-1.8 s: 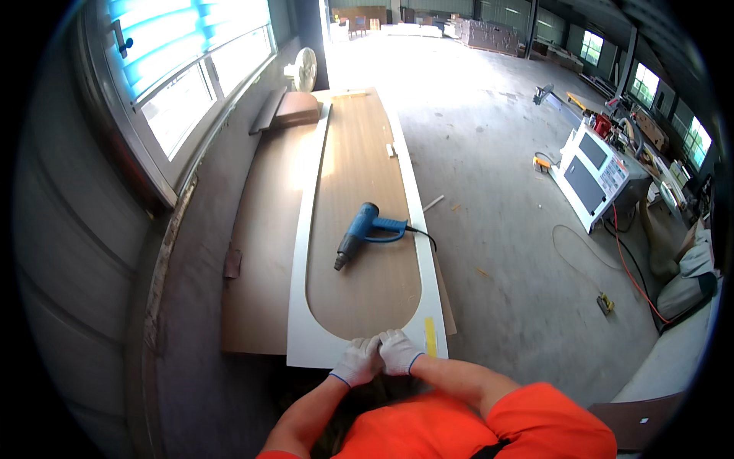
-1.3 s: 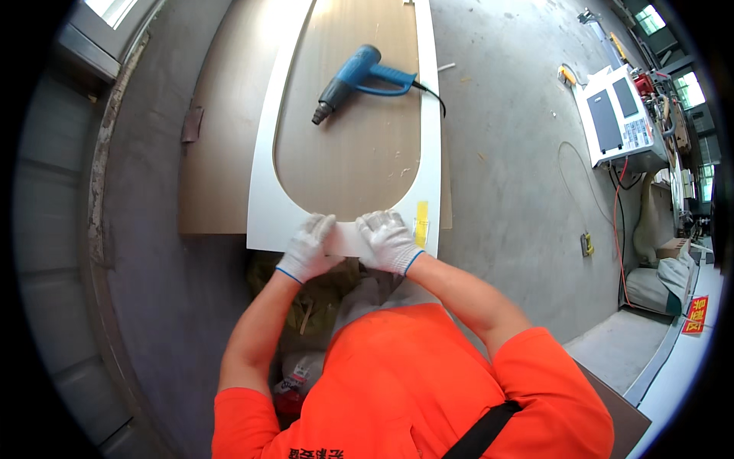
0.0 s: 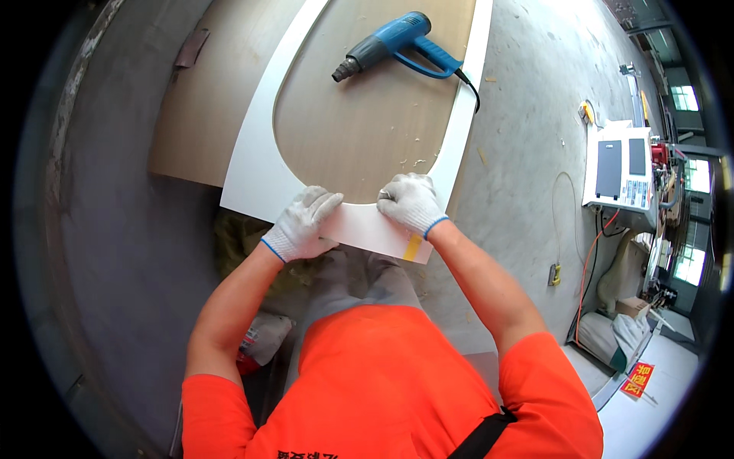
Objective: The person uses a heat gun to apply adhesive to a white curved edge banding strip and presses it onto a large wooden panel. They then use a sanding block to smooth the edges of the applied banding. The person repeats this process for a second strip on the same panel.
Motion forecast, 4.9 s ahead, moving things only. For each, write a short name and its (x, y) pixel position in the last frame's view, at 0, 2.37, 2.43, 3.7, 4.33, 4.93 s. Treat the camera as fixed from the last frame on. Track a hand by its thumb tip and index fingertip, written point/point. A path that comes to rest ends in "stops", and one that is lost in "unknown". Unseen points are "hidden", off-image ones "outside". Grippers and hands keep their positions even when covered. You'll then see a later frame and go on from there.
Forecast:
blue heat gun: (392, 40) (394, 37) (391, 38) (651, 48) hidden outside
white U-shaped arched panel: (350, 224) (323, 211) (330, 209) (398, 75) stops
left hand: (330, 238)/(340, 195) (349, 219)/(293, 214) (345, 208)/(287, 213) (594, 107)/(589, 98) outside outside
right hand: (381, 205)/(384, 203) (422, 78)/(433, 46) (421, 78)/(430, 45) (640, 69)/(631, 66) outside outside

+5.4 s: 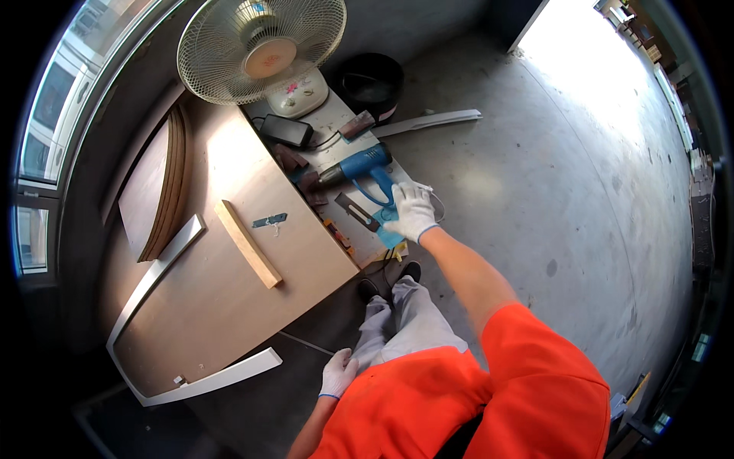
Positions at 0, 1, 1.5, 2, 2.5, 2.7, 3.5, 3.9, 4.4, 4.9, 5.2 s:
white U-shaped arched panel: (124, 376) (124, 376) (124, 376) (122, 409) (126, 407) (129, 406) (135, 407) (135, 407) (134, 407) (126, 396) (127, 397)
reddish sandpaper pad: (312, 190) (377, 300) (346, 359) (323, 307) (314, 380) (299, 389) (309, 377) (297, 377) (268, 386) (213, 396) (279, 388)
left hand: (355, 361)/(348, 351) (368, 340)/(371, 327) (329, 403)/(334, 393) (231, 358)/(236, 351) (249, 402)/(257, 395) (241, 402)/(258, 393) (232, 403)/(256, 391) (233, 403)/(255, 391) (230, 403)/(250, 390) (205, 404)/(211, 391) (205, 405)/(221, 393)
right hand: (391, 230)/(393, 191) (373, 331)/(359, 316) (326, 386)/(320, 380) (297, 336)/(295, 329) (302, 403)/(290, 393) (293, 408)/(278, 395) (287, 399)/(285, 391) (278, 401)/(277, 398) (266, 404)/(265, 401) (213, 410)/(203, 399) (254, 400)/(257, 396)

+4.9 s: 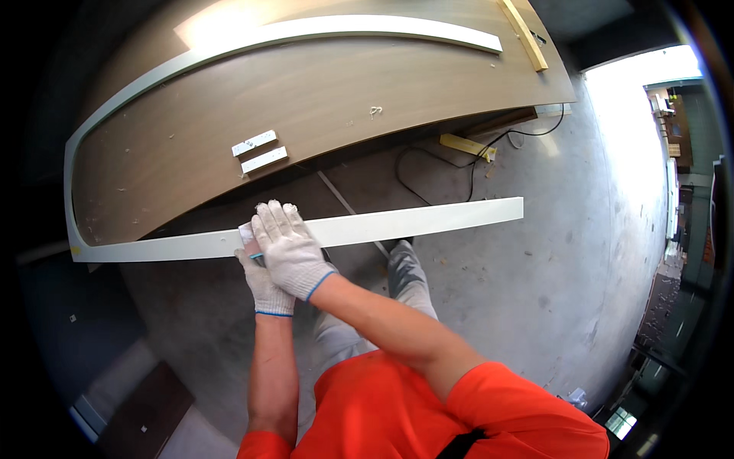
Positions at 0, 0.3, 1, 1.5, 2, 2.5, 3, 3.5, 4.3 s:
white U-shaped arched panel: (69, 197) (71, 207) (69, 197) (66, 194) (69, 198) (71, 201) (71, 209) (83, 222) (90, 221)
reddish sandpaper pad: (251, 239) (439, 203) (269, 239) (424, 206) (459, 189) (181, 252) (203, 247) (204, 259) (163, 266)
left hand: (236, 249)/(267, 219) (239, 248)/(277, 231) (237, 245)/(270, 227) (228, 251)/(257, 237) (222, 245)/(257, 225) (170, 251)/(198, 231) (174, 252)/(206, 234) (169, 267)/(202, 246) (162, 275)/(179, 246)
right hand: (277, 249)/(269, 217) (414, 211)/(424, 203) (301, 241)/(297, 222) (447, 209)/(449, 197) (449, 200)/(458, 187) (203, 256)/(193, 229) (224, 253)/(212, 227) (219, 268)/(204, 239) (185, 272)/(172, 249)

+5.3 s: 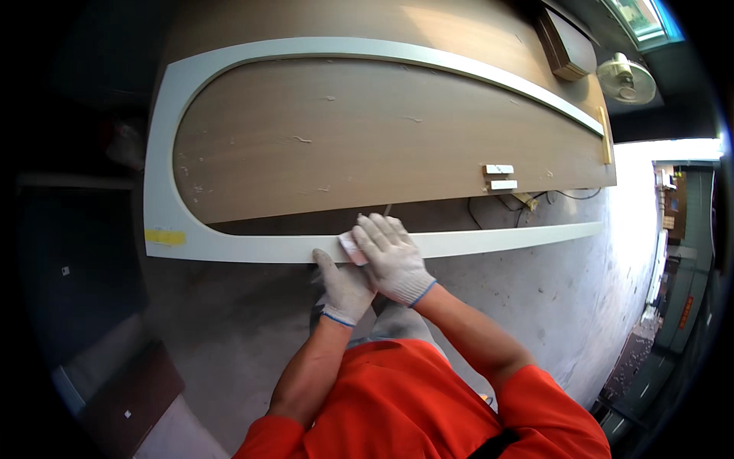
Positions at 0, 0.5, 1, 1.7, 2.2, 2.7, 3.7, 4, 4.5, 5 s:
white U-shaped arched panel: (161, 158) (165, 147) (162, 152) (172, 164) (177, 152) (197, 153) (198, 159) (194, 160) (178, 159) (173, 170)
reddish sandpaper pad: (352, 247) (329, 243) (319, 242) (240, 251) (196, 231) (167, 145) (198, 241) (170, 202) (197, 102) (195, 94)
left hand: (308, 248)/(357, 229) (263, 241)/(309, 226) (238, 252)/(288, 228) (240, 260)/(271, 233) (282, 266)/(284, 243) (338, 275)/(328, 243) (332, 276)/(331, 249) (333, 280)/(332, 255) (298, 260)/(311, 242) (297, 276)/(308, 256)
right hand: (369, 257)/(364, 227) (351, 253)/(349, 227) (332, 257)/(329, 225) (244, 260)/(234, 226) (204, 240)/(198, 207) (169, 171)/(173, 155) (207, 250)/(197, 220) (184, 229)/(177, 200) (196, 127)/(199, 113) (186, 95)/(191, 105)

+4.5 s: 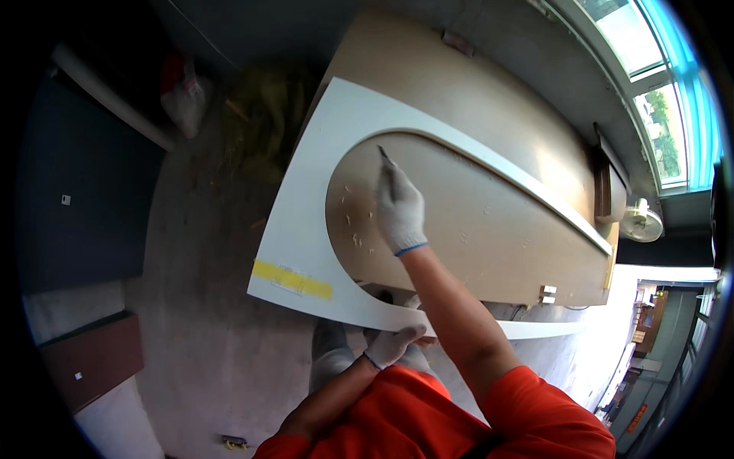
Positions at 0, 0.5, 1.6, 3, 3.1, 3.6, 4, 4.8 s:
white U-shaped arched panel: (302, 184) (288, 191) (285, 193) (279, 166) (280, 164) (279, 162) (280, 158) (291, 151)
reddish sandpaper pad: (383, 156) (370, 139) (350, 139) (393, 123) (401, 123) (419, 129) (416, 122) (430, 131)
left hand: (420, 329)/(425, 315) (416, 342)/(424, 326) (428, 347)/(436, 326) (405, 340)/(407, 322) (407, 340)/(408, 322) (409, 342)/(416, 323) (411, 341)/(416, 321) (415, 340)/(418, 323)
right hand: (376, 183)/(377, 167) (361, 134)/(359, 146) (340, 138)/(336, 143) (396, 111)/(388, 112) (394, 111)/(384, 114) (417, 118)/(412, 135) (409, 116)/(419, 123) (431, 124)/(438, 140)

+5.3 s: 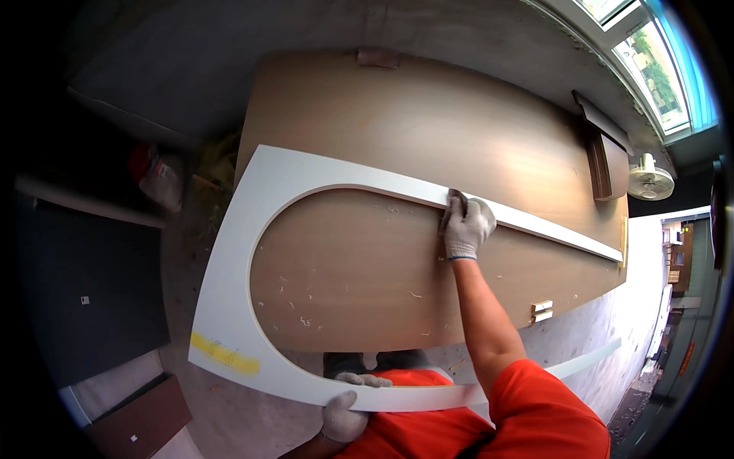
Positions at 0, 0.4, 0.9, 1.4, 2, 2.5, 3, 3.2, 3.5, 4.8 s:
white U-shaped arched panel: (228, 252) (239, 250) (242, 249) (213, 260) (196, 290) (177, 343) outside outside outside outside
reddish sandpaper pad: (454, 203) (458, 303) (458, 388) (445, 385) (446, 393) (488, 395) (516, 427) (523, 435) outside outside
left hand: (348, 394)/(359, 382) (331, 369)/(355, 367) (309, 351)/(298, 341) (223, 288)/(192, 256) (245, 358)/(226, 315) (266, 405)/(278, 388) (268, 448)/(294, 432) outside outside outside
right hand: (450, 198)/(457, 205) (461, 284)/(459, 291) (452, 382)/(454, 382) (433, 382)/(442, 379) (440, 385)/(447, 380) (498, 381)/(494, 378) (538, 420)/(529, 409) (546, 427)/(542, 407) outside/(512, 458) outside

